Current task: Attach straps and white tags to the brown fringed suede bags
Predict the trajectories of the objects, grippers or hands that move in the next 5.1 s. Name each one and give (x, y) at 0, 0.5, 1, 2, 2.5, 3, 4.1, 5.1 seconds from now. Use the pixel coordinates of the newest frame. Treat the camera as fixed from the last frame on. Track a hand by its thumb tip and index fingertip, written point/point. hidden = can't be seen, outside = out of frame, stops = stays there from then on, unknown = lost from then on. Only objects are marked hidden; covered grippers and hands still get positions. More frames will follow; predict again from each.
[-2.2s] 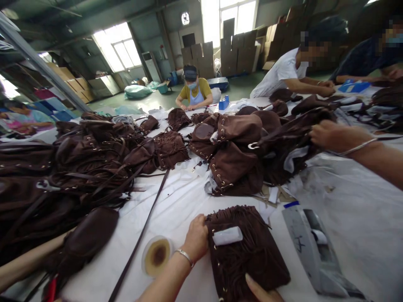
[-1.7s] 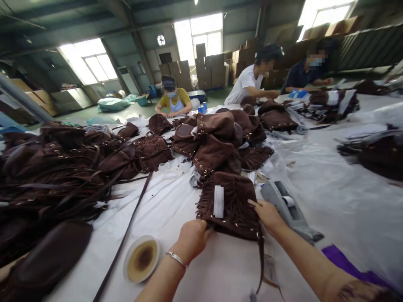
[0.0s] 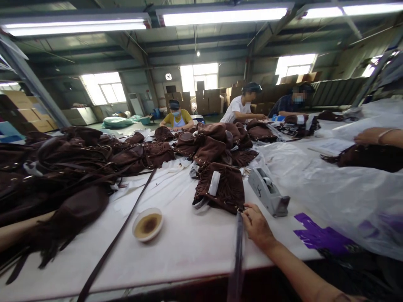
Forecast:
plastic-wrapped brown strap: (239, 252) (237, 242) (239, 240) (237, 222) (222, 235) (229, 240) (222, 235) (228, 234)
right hand: (243, 213)/(243, 217) (244, 214)/(242, 217) (245, 214)/(242, 217) (244, 216)/(237, 210) (240, 236)/(238, 244) (239, 240)/(237, 247) (225, 231)/(230, 238) (236, 241)/(229, 238)

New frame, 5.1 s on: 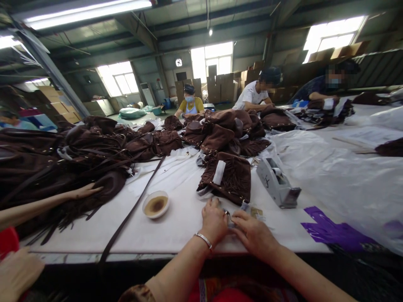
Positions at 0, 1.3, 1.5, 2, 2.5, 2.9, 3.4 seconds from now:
left hand: (225, 216)/(226, 217) (222, 231)/(230, 229) (219, 234)/(227, 232) (229, 227)/(230, 221) (222, 231)/(227, 226) (227, 225)/(226, 216) (223, 221)/(226, 218)
right hand: (237, 226)/(230, 222) (234, 222)/(228, 222) (231, 221)/(227, 223) (233, 223)/(229, 225) (230, 220)/(230, 223) (231, 222)/(230, 223) (248, 212)/(243, 210)

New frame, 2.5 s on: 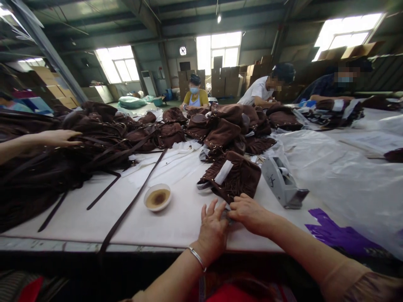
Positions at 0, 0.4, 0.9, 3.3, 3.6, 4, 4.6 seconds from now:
plastic-wrapped brown strap: (227, 213) (230, 213) (231, 213) (218, 208) (218, 208) (221, 211) (221, 213)
tan strip of tape: hidden hidden hidden (257, 196) (252, 189) (243, 231) (237, 234)
left hand: (226, 229)/(231, 224) (231, 223)/(230, 214) (228, 219)/(231, 216) (214, 212)/(218, 211) (216, 216)/(220, 215) (219, 206)/(220, 210) (222, 209)/(219, 218)
right hand: (235, 219)/(234, 221) (236, 220)/(233, 221) (254, 212)/(248, 209) (271, 210)/(265, 201) (259, 194)/(259, 200) (249, 233)/(256, 248) (234, 228)/(242, 238)

